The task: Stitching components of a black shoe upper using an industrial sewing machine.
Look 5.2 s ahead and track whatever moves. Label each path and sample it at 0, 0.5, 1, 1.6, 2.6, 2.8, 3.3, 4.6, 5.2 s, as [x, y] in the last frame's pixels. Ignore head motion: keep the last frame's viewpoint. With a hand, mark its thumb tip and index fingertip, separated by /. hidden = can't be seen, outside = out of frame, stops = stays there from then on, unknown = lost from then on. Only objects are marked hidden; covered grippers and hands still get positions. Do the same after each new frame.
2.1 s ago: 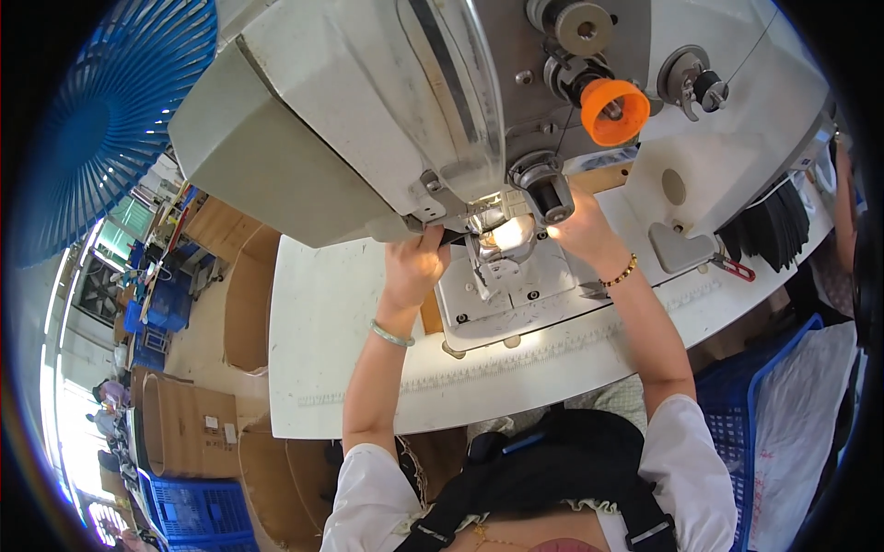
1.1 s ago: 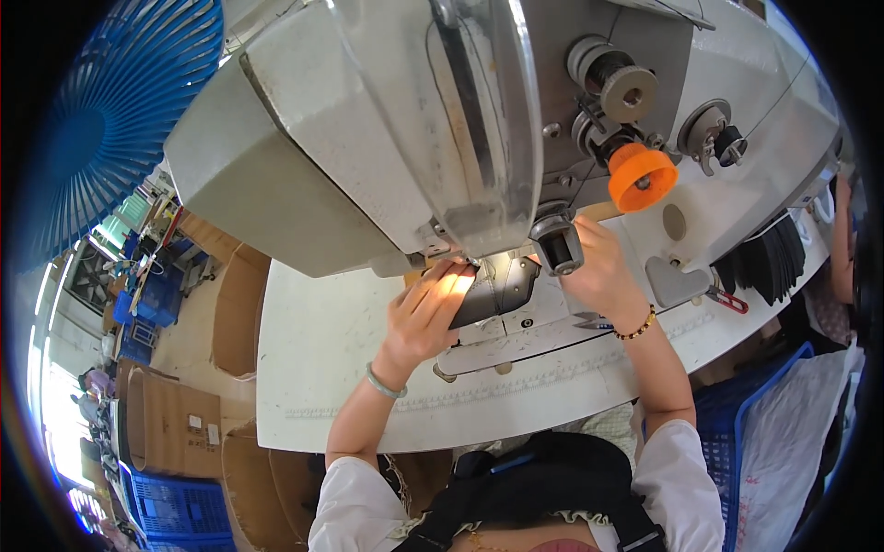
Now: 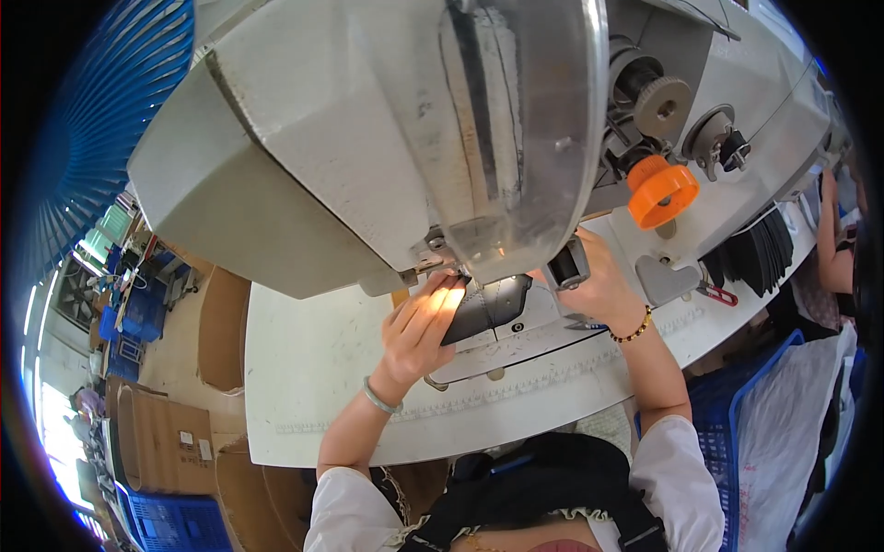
black shoe upper: [486, 306] [488, 303] [488, 302] [486, 298] [484, 297] [483, 299] [485, 296] [459, 283] [459, 283]
left hand: [440, 310]/[456, 287] [436, 321]/[455, 284] [435, 320]/[455, 284] [435, 313]/[453, 282] [436, 307]/[453, 281] [437, 307]/[453, 284] [435, 306]/[453, 280] [447, 301]/[454, 289] [454, 294]/[463, 292]

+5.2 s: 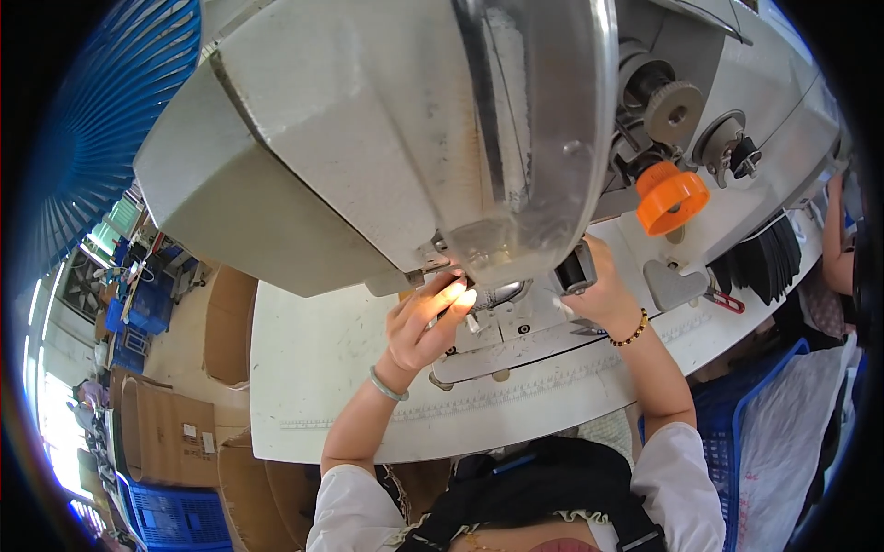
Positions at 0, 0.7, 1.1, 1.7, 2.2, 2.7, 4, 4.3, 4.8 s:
black shoe upper: [464, 283] [446, 290] [445, 278] hidden hidden [428, 271] [364, 388] [366, 389] [395, 385]
left hand: [459, 294]/[469, 292] [443, 287]/[461, 282] [441, 280]/[451, 276] [440, 272]/[444, 273] [443, 273]/[445, 276] [389, 258]/[387, 243] [441, 428]/[449, 422] [444, 430]/[452, 423] [481, 423]/[487, 412]
right hand: [548, 268]/[537, 262] [543, 259]/[532, 250] [540, 256]/[532, 246] [545, 256]/[535, 242] [542, 257]/[535, 244] [536, 243]/[534, 233] [452, 419]/[453, 424] [465, 415]/[456, 414] [498, 398]/[481, 393]

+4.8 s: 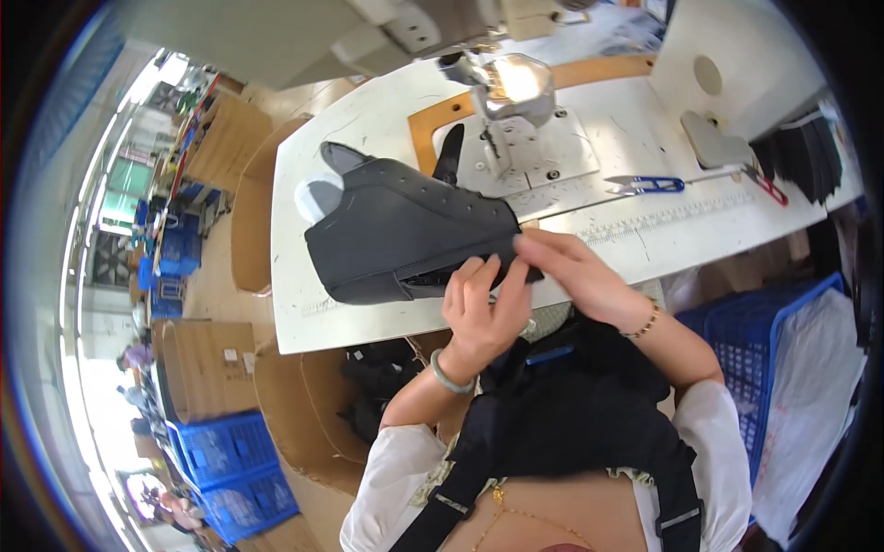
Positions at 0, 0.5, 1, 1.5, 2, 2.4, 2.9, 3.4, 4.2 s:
black shoe upper: [412, 232] [521, 264] [517, 248] [514, 252] [444, 220] [414, 237] [385, 233] [432, 296] [456, 281]
blue thread snips: [648, 184] [648, 184] [648, 184] [648, 184] [648, 184] [648, 184] [610, 187] [359, 227] [432, 169]
left hand: [511, 277]/[517, 260] [520, 222]/[531, 164] [519, 194]/[528, 157] [517, 199]/[522, 165] [480, 313]/[500, 217] [375, 221]/[363, 211] [293, 176]/[302, 204] [340, 188]/[354, 192] [403, 201]/[411, 197]
right hand: [529, 242]/[509, 241] [570, 212]/[550, 182] [574, 217]/[549, 171] [572, 221]/[550, 176] [515, 230]/[508, 210] [594, 225]/[578, 193] [619, 199]/[610, 185] [404, 218]/[411, 188] [480, 186]/[460, 143]

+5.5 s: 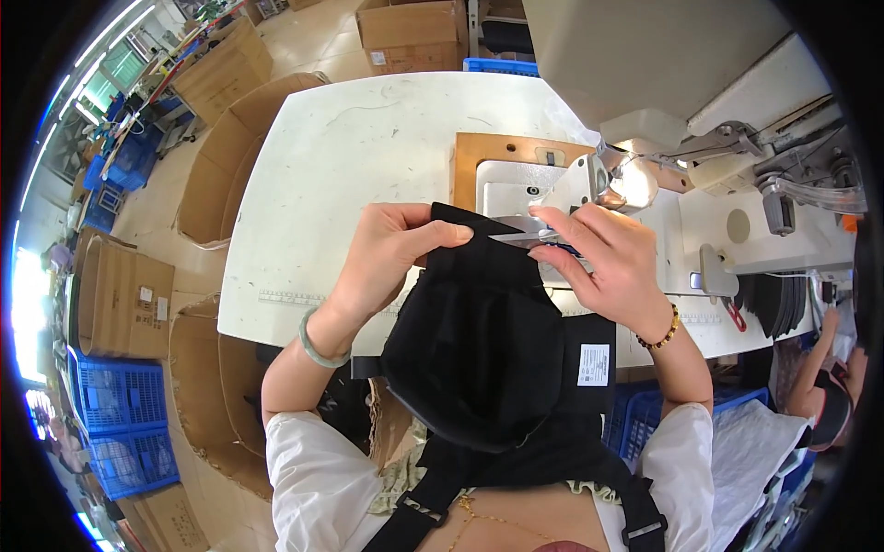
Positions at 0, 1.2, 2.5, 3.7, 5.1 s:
black shoe upper: [481, 338] [472, 351] [465, 349] [488, 311] [404, 267]
blue thread snips: [541, 237] [528, 247] [553, 232] [465, 259] [679, 330]
left hand: [458, 232]/[462, 235] [462, 250]/[467, 249] [458, 246]/[465, 247] [408, 291]/[404, 283] [268, 255]/[282, 233]
right hand: [541, 260]/[546, 216] [530, 271]/[535, 233] [549, 256]/[551, 215] [472, 293]/[487, 252] [647, 332]/[674, 281]

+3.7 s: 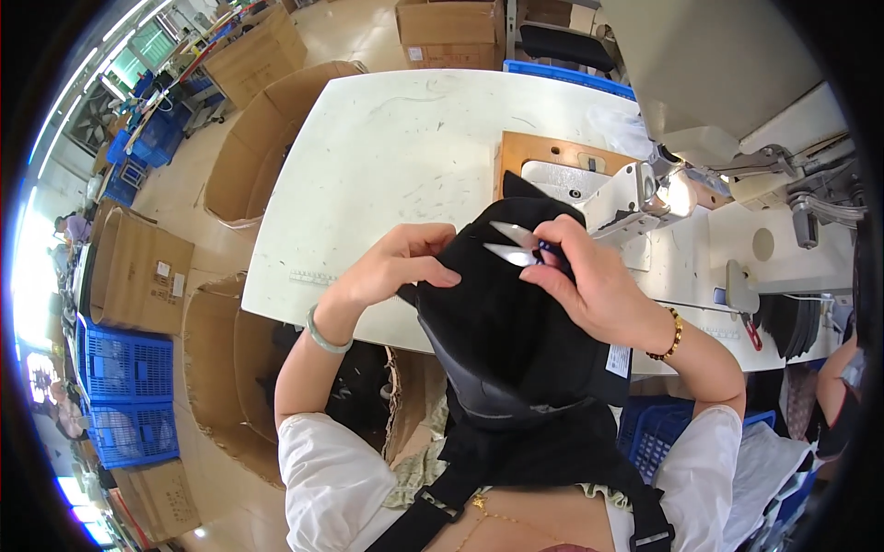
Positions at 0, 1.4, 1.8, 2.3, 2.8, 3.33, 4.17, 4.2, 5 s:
black shoe upper: [514, 310] [432, 260] [291, 170] stops
black shoe upper: hidden hidden hidden hidden hidden hidden [290, 353] [290, 353] [146, 319]
blue thread snips: [528, 247] [721, 326] [679, 301] hidden hidden hidden hidden hidden [693, 306]
left hand: [456, 278]/[451, 270] [307, 232]/[322, 212] [219, 244]/[229, 240] [326, 442]/[328, 445] [294, 409]/[299, 408] [294, 372]/[297, 370] [292, 373]/[285, 376] [292, 371]/[284, 374] [154, 392]/[154, 386]
right hand: [523, 283]/[540, 245] [684, 333]/[709, 287] [667, 299]/[684, 282] [655, 234]/[666, 214] [682, 207]/[677, 200] [636, 222]/[635, 205] [650, 221]/[645, 208] [651, 219]/[645, 210] [620, 233]/[628, 203]

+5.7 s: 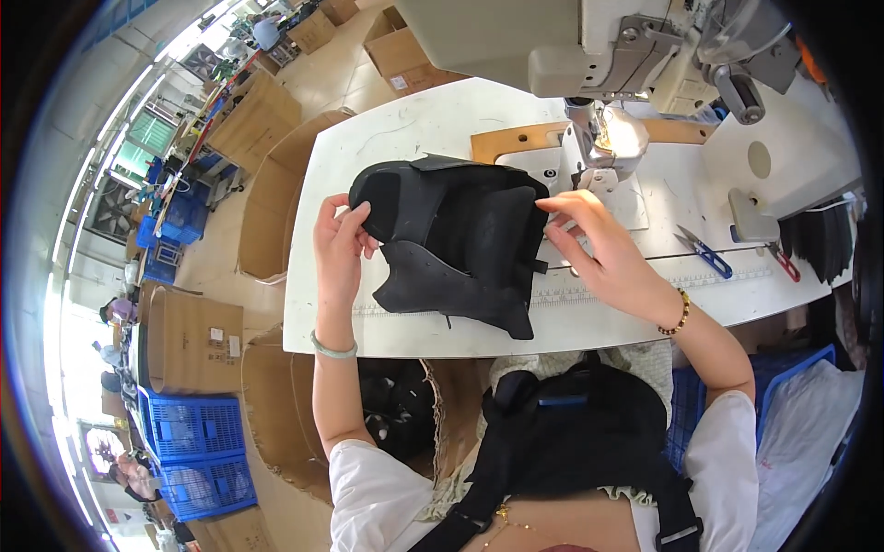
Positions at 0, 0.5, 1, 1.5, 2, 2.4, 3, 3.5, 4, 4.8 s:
black shoe upper: [453, 241] [452, 240] [383, 177] [415, 166] [421, 191] [418, 175] [428, 260] [452, 278] [448, 286] [511, 141]
left hand: [363, 206]/[357, 202] [375, 255]/[373, 256] [431, 307]/[462, 313] [378, 215]/[415, 181] [382, 217]/[401, 201] [371, 194]/[408, 186] [394, 189]/[386, 161] [417, 196]/[404, 203] [422, 210]/[400, 209] [511, 101]/[511, 89]
right hand: [553, 239]/[553, 207] [515, 283]/[527, 275] [420, 191]/[418, 207] [487, 181]/[474, 190] [500, 194]/[488, 201] [455, 208]/[441, 153] [449, 172]/[468, 179] [457, 197]/[470, 196] [446, 208]/[462, 198] [654, 121]/[648, 106]

